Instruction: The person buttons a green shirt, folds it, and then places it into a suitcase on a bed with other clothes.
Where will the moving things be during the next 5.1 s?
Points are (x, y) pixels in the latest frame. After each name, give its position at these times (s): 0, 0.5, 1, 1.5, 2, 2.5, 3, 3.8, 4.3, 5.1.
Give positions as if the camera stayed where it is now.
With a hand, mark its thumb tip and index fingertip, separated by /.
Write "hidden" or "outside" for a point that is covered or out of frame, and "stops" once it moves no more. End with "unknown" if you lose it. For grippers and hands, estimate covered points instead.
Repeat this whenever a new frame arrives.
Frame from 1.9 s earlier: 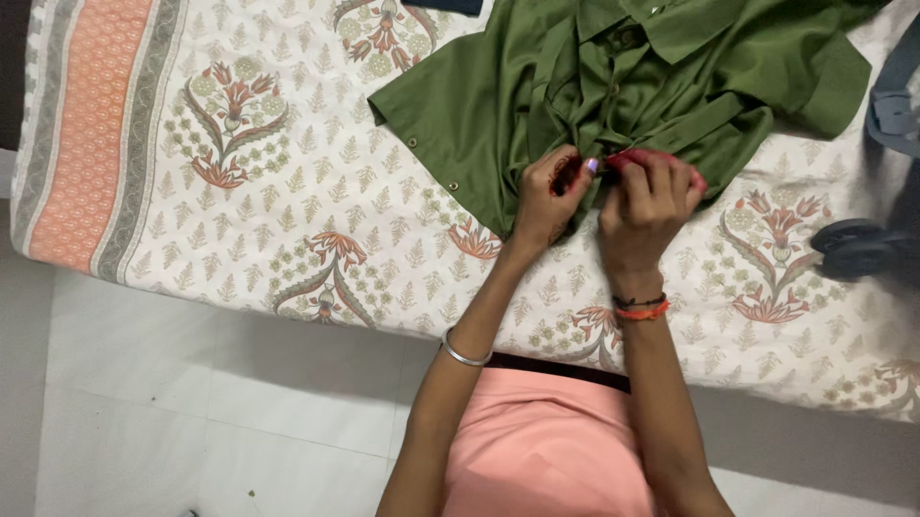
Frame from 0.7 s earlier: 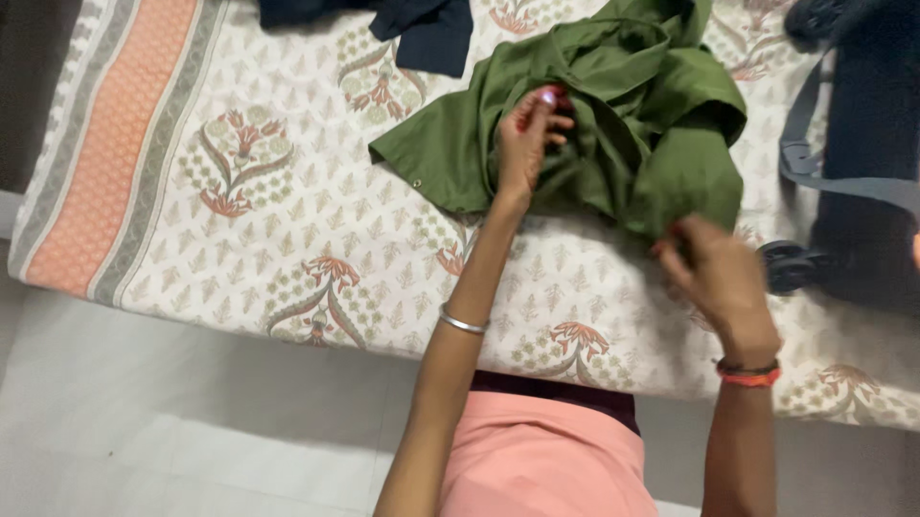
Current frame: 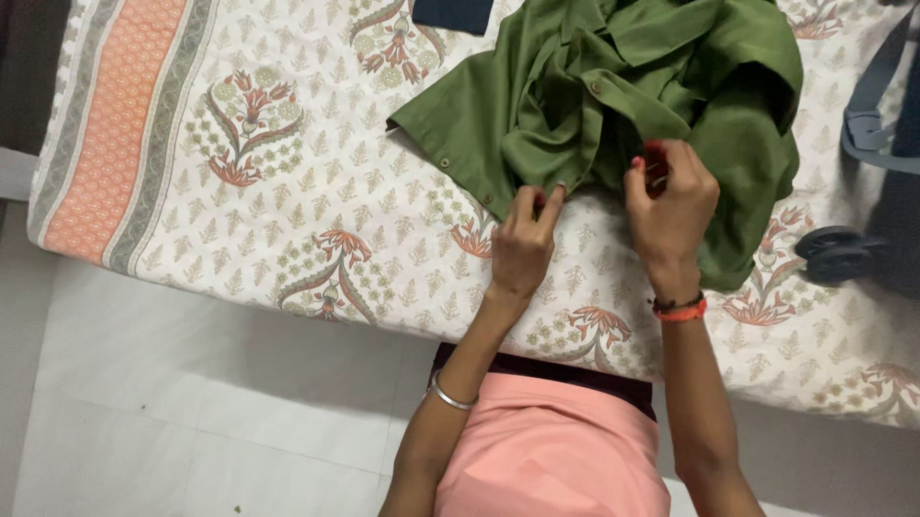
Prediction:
green button-up shirt: (632, 118) (622, 126) (628, 125) (631, 132) (632, 132) (629, 135) (628, 138) (630, 140) (628, 140) (625, 134)
left hand: (545, 206)/(559, 186) (566, 210)/(561, 201) (577, 201)/(565, 194) (582, 201)/(574, 190) (583, 204)/(572, 198) (579, 202)/(577, 200) (577, 209)/(577, 204) (578, 206)/(574, 206) (577, 206)/(574, 205) (593, 213)/(574, 204)
right hand: (638, 158)/(650, 151) (590, 211)/(595, 204) (588, 209)/(599, 203) (596, 206)/(601, 200) (591, 208)/(598, 198) (588, 211)/(602, 204) (589, 214)/(603, 204) (595, 215)/(609, 210) (597, 212)/(610, 207) (588, 215)/(598, 197)

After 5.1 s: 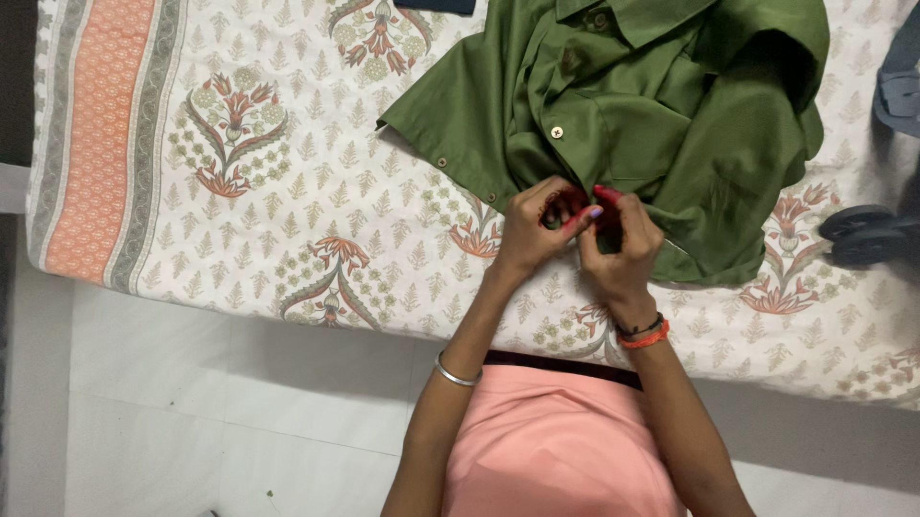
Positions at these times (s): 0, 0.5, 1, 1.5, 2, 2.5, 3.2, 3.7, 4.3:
green button-up shirt: (630, 121) (635, 118) (635, 116) (635, 109) (675, 84) (656, 100) (671, 85) (676, 79) (680, 59)
left hand: (596, 209)/(575, 200) (584, 205)/(576, 196) (591, 204)/(580, 192) (575, 197)/(569, 173) (454, 166)/(464, 139) (544, 226)/(547, 208) (610, 94)/(601, 85) (594, 122)/(589, 120) (594, 135)/(589, 129)
right hand: (591, 213)/(601, 193) (602, 206)/(608, 204) (606, 197)/(605, 192) (620, 168)/(632, 168) (865, 76)/(862, 92) (692, 100)/(706, 77) (643, 95)/(647, 100) (635, 123)/(644, 126) (609, 132)/(625, 137)

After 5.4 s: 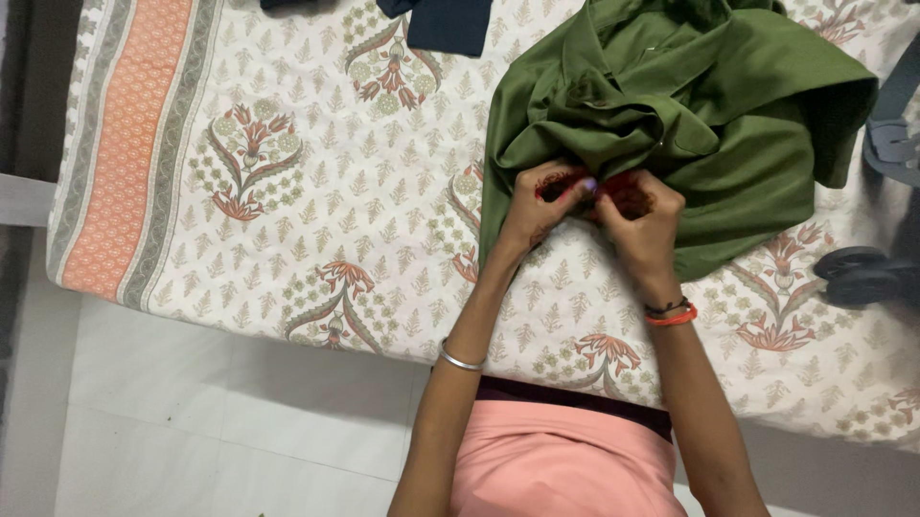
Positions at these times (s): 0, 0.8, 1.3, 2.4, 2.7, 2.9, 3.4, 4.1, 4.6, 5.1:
left hand: (588, 180)/(586, 172) (582, 182)/(581, 178) (587, 178)/(589, 172) (591, 179)/(591, 155) (587, 159)/(585, 140) (589, 163)/(585, 147) (595, 179)/(589, 172) (603, 189)/(609, 163) (604, 190)/(608, 172) (607, 191)/(608, 173)
right hand: (601, 193)/(609, 190) (602, 184)/(610, 187) (610, 182)/(616, 173) (615, 171)/(631, 153) (629, 157)/(635, 152) (631, 155)/(638, 159) (621, 180)/(637, 174) (619, 188)/(630, 186) (619, 182)/(632, 181) (622, 186)/(624, 182)

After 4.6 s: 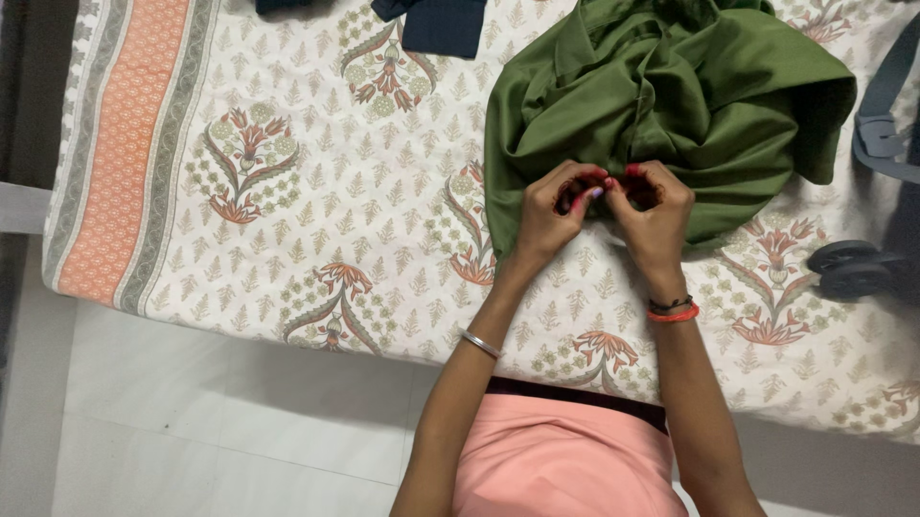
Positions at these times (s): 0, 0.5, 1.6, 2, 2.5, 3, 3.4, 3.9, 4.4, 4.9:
left hand: (596, 189)/(599, 171) (598, 190)/(600, 172) (573, 189)/(593, 168) (583, 183)/(598, 167) (575, 185)/(591, 155) (584, 187)/(595, 166) (584, 188)/(594, 170) (593, 191)/(580, 194) (584, 187)/(580, 181) (581, 185)/(578, 181)
right hand: (611, 181)/(623, 179) (614, 185)/(616, 181) (596, 188)/(612, 179) (595, 184)/(612, 177) (599, 186)/(615, 180) (598, 188)/(617, 181) (608, 183)/(614, 176) (591, 198)/(598, 177) (595, 185)/(608, 181) (599, 188)/(600, 178)

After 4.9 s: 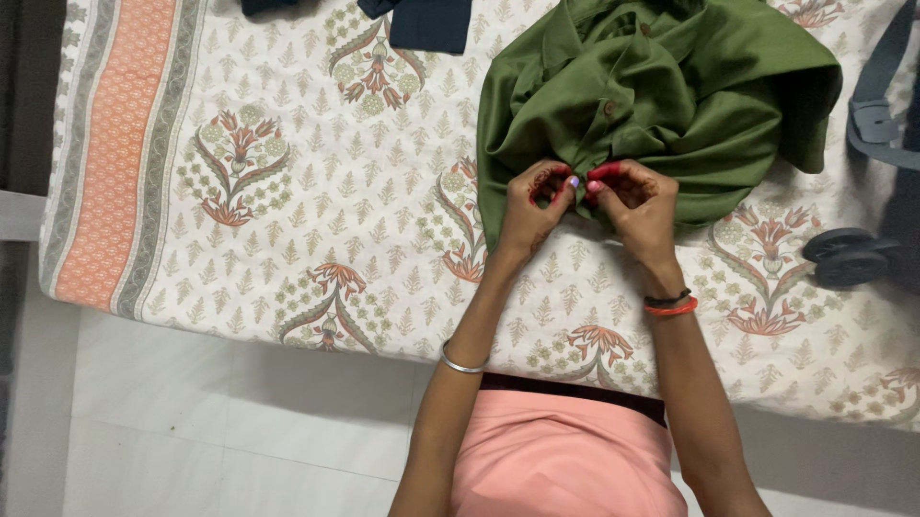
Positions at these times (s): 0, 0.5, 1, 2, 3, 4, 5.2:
green button-up shirt: (647, 106) (649, 110) (649, 110) (653, 106) (654, 106) (658, 110) (653, 130)
left hand: (575, 182)/(571, 178) (578, 186)/(572, 176) (577, 185)/(569, 175) (570, 180)/(565, 173) (573, 150)/(574, 138) (588, 193)/(574, 182) (581, 233)/(581, 216)
right hand: (592, 185)/(593, 175) (595, 189)/(600, 179) (591, 185)/(593, 173) (611, 162)/(615, 159) (587, 158)/(606, 149) (626, 194)/(637, 191) (595, 229)/(605, 222)

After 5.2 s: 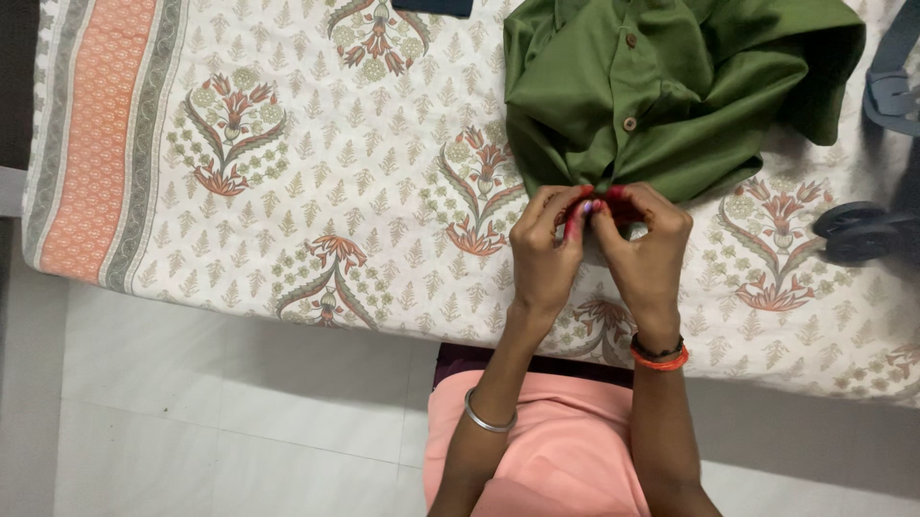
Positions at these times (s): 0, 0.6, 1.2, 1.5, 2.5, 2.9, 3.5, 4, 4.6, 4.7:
green button-up shirt: (661, 95) (665, 89) (669, 84) (668, 84) (663, 87) (664, 84) (670, 56) (666, 44) (680, 62) (677, 62)
left hand: (582, 206)/(582, 188) (586, 207)/(588, 191) (572, 204)/(585, 180) (567, 196)/(576, 175) (588, 203)/(579, 184) (589, 202)/(584, 179) (581, 63)/(554, 3) (556, 136)/(567, 111) (544, 83)/(540, 26) (555, 68)/(546, 13)
right hand: (597, 202)/(608, 194) (599, 202)/(611, 198) (596, 199)/(615, 191) (598, 198)/(618, 192) (604, 208)/(607, 192) (607, 202)/(607, 195) (670, 74)/(708, 9) (702, 120)/(697, 101) outside (871, 81)/(891, 36)

